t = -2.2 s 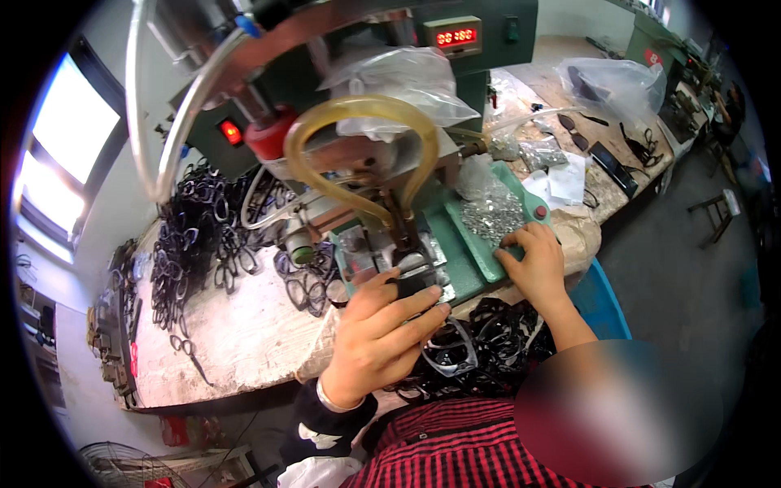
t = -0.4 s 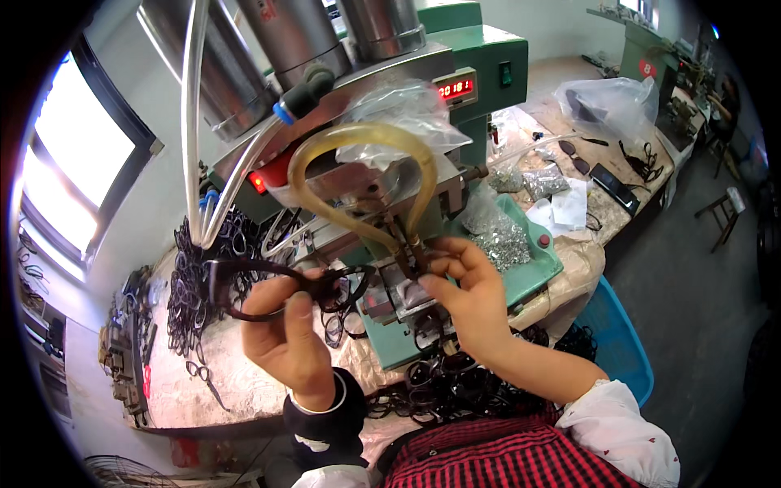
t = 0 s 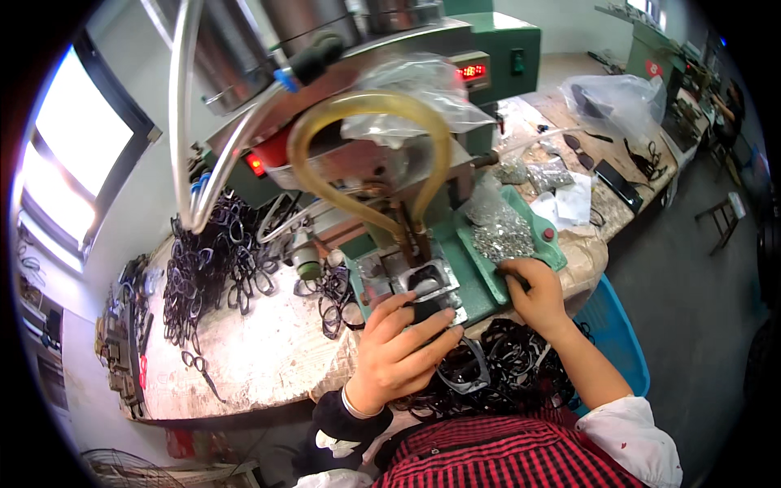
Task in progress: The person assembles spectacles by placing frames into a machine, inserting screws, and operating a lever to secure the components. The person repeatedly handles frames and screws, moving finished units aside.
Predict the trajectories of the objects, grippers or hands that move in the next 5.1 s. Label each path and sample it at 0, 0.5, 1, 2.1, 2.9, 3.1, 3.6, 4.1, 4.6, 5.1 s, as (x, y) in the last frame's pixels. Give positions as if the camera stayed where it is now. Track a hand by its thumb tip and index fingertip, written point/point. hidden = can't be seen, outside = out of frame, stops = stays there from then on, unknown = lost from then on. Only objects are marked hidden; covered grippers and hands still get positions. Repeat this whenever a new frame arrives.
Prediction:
small black pressing block: (426, 310) (426, 310) (259, 283) (321, 325) (423, 308) (429, 305) hidden hidden hidden (326, 284)
black spectacle frame: hidden hidden hidden (305, 323) (437, 331) (442, 329) (439, 336) (439, 336) hidden hidden
left hand: (442, 345)/(457, 331) (442, 349)/(458, 330) (284, 297)/(286, 280) (304, 327)/(302, 317) (441, 341)/(455, 328) (439, 346)/(459, 326) (311, 320)/(300, 303) (336, 321)/(347, 302) (289, 297)/(280, 282) (306, 310)/(299, 291)
right hand: (514, 275)/(506, 262) (517, 272)/(521, 266) (506, 257)/(505, 248) (435, 268)/(443, 234) (520, 250)/(518, 232) (529, 241)/(530, 228) (497, 275)/(502, 269) (489, 250)/(488, 243) (465, 265)/(466, 247) (429, 265)/(435, 230)

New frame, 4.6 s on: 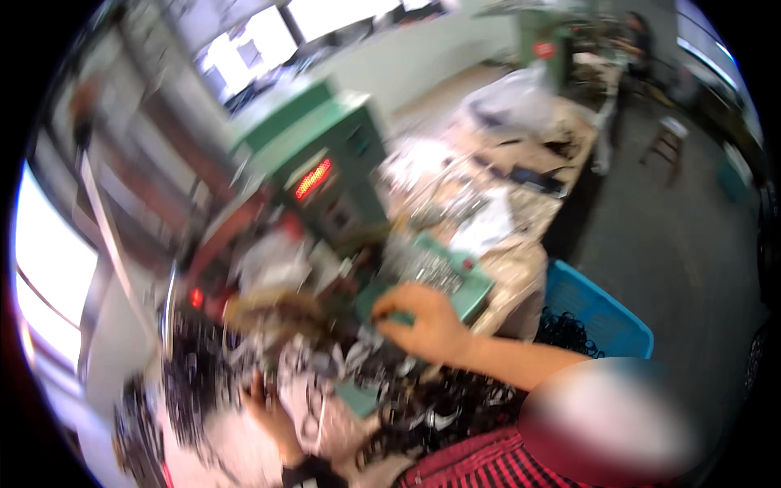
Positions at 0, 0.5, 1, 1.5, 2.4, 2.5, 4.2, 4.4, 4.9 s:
small black pressing block: hidden (270, 370) (364, 367) (367, 365) (275, 436) (274, 435) (365, 367) (365, 364) hidden
black spectacle frame: hidden (262, 410) (408, 374) (409, 382) (417, 375) (417, 375) hidden hidden hidden
black spectacle frame: hidden hidden (303, 407) (303, 407) (272, 427) (271, 426) (386, 381) stops
left hand: (267, 384)/(256, 374) (261, 393)/(253, 379) (390, 392)/(394, 375) (392, 394)/(394, 373) (268, 422)/(269, 423) (260, 422)/(263, 423) (391, 392)/(393, 379) (388, 391)/(394, 377) (249, 404)/(243, 395)
right hand: (388, 322)/(382, 308) (354, 333)/(353, 302) (436, 300)/(430, 266) (452, 303)/(456, 292) (500, 294)/(497, 285) (501, 296)/(498, 288) (454, 275)/(444, 263) (455, 296)/(457, 290) (453, 292)/(452, 283)

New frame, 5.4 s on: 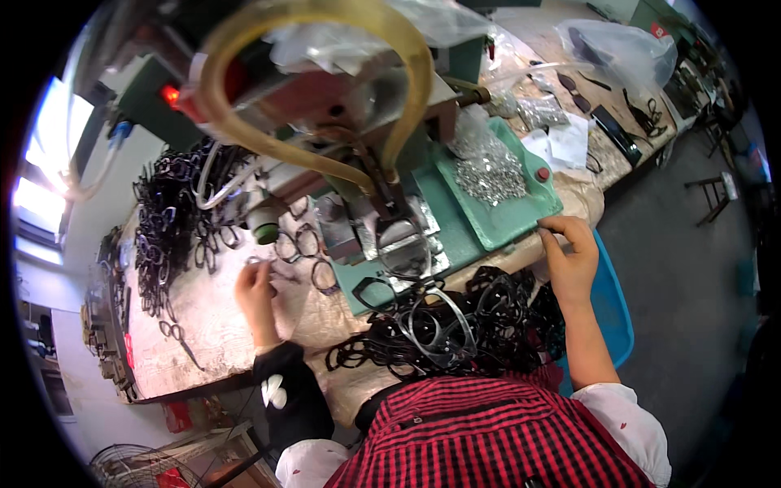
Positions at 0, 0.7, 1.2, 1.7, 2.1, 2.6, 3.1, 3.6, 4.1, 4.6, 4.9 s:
small black pressing block: hidden (282, 275) (300, 259) (396, 261) (376, 294) (338, 284) (293, 271) (243, 254) (394, 261) (364, 294) hidden
black spectacle frame: (271, 268) (271, 270) (286, 295) (419, 287) (425, 283) (425, 283) (425, 283) (425, 283) hidden hidden hidden
black spectacle frame: hidden hidden hidden hidden hidden hidden (253, 280) (232, 284) (420, 287) stops
left hand: (265, 264)/(267, 268) (257, 281)/(253, 265) (301, 302)/(317, 287) (415, 299)/(433, 284) (429, 331)/(422, 305) (266, 226)/(240, 223) (257, 274)/(248, 267) (234, 288)/(223, 273) (417, 299)/(428, 293) (414, 326)/(413, 315) (212, 217)/(208, 197)
right hand: (546, 233)/(544, 224) (416, 202)/(430, 151) (432, 240)/(424, 170) (523, 188)/(518, 173) (498, 208)/(502, 203) (514, 203)/(516, 199) (509, 217)/(505, 203) (406, 210)/(416, 149) (497, 164)/(505, 123) (500, 206)/(506, 202) (505, 195)/(506, 185)

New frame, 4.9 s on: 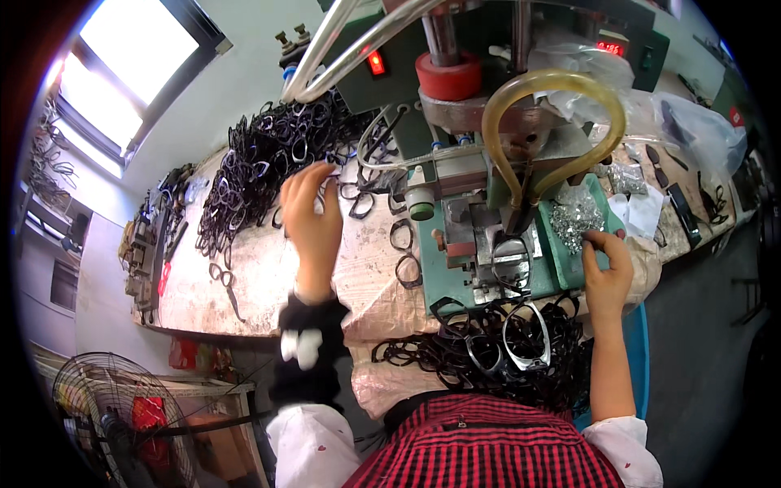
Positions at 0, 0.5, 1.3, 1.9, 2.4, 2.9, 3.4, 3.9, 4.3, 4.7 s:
small black pressing block: hidden hidden (414, 208) (503, 272) (357, 277) (379, 259) (408, 234) (446, 203) (502, 271) (502, 268)
black spectacle frame: hidden (359, 226) (366, 223) (514, 298) (515, 298) (515, 298) (515, 298) hidden hidden hidden
black spectacle frame: hidden hidden hidden hidden hidden (335, 247) (334, 254) (390, 222) (510, 296) (508, 301)
left hand: (327, 184)/(330, 165) (367, 242)/(370, 226) (364, 218)/(379, 205) (502, 314)/(528, 303) (399, 296)/(397, 283) (342, 240)/(328, 241) (354, 266)/(335, 264) (408, 221)/(412, 204) (511, 307)/(529, 300) (508, 314)/(532, 300)
right hand: (587, 245)/(590, 236) (624, 292)/(627, 284) (517, 237)/(526, 195) (606, 237)/(608, 222) (588, 258)/(593, 252) (609, 268)/(611, 262) (532, 219)/(538, 206) (519, 228)/(532, 191) (584, 228)/(594, 202) (582, 261)/(587, 256)

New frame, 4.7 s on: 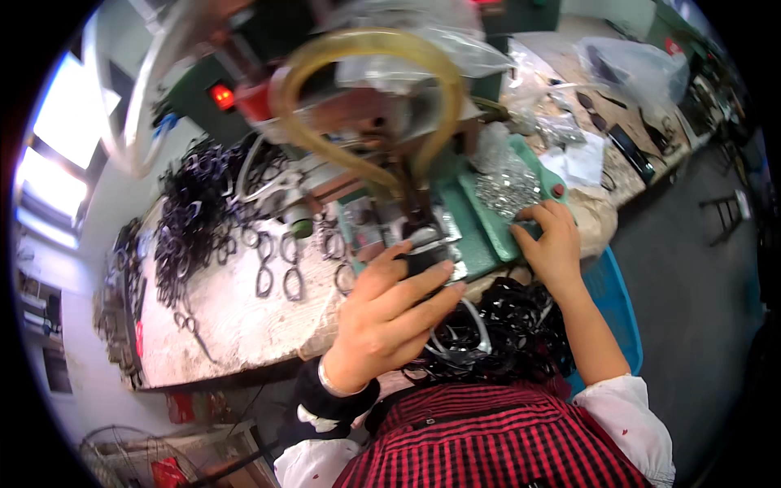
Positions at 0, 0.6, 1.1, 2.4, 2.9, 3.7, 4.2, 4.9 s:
small black pressing block: (423, 261) (235, 237) (278, 281) (422, 264) (412, 284) (346, 277) (320, 274) (430, 263)
black spectacle frame: (265, 264) (264, 268) (263, 271) (443, 290) (444, 288) (444, 288) (444, 288) hidden
black spectacle frame: (292, 266) (292, 266) (292, 266) (292, 266) (292, 266) (288, 276) (309, 267) (449, 289)
left hand: (445, 307)/(462, 288) (252, 254)/(259, 233) (252, 277)/(257, 262) (443, 299)/(457, 288) (451, 331)/(459, 305) (286, 284)/(283, 284) (301, 270)/(300, 263) (445, 303)/(461, 290)
right hand: (525, 228)/(530, 222) (516, 201)/(514, 193) (554, 250)/(557, 240) (546, 194)/(540, 179) (521, 221)/(524, 215) (583, 248)/(584, 241) (441, 209)/(450, 169) (545, 185)/(554, 160)

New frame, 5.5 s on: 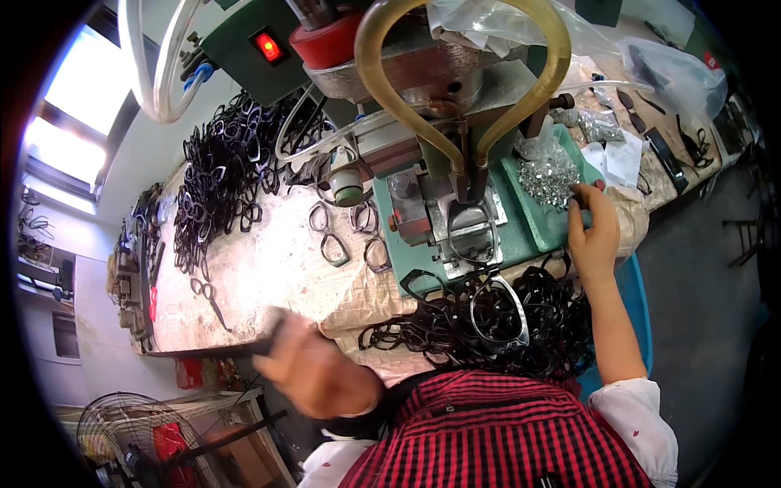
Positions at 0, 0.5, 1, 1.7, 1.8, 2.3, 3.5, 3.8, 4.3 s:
small black pressing block: (273, 327) (318, 272) (343, 243) (416, 257) (453, 261) (470, 240) (295, 215) (341, 243) (375, 225)
black spectacle frame: (327, 234) (314, 237) (331, 237) (451, 267) (470, 286) (481, 276) (479, 273) (479, 273) hidden
black spectacle frame: hidden hidden hidden hidden hidden hidden (284, 215) (330, 239) (350, 278)
left hand: (322, 352)/(320, 329) (306, 220)/(301, 233) (327, 236)/(332, 231) (435, 290)/(450, 291) (461, 301)/(482, 289) (477, 287)/(497, 273) (282, 198)/(283, 200) (324, 246)/(322, 235) (366, 274)/(384, 265)
right hand: (573, 206)/(574, 193) (593, 227)/(595, 221) (484, 197)/(500, 150) (507, 234)/(505, 189) (548, 214)/(547, 185) (576, 206)/(576, 197) (554, 230)/(552, 212) (484, 198)/(495, 163) (484, 232)/(492, 164)

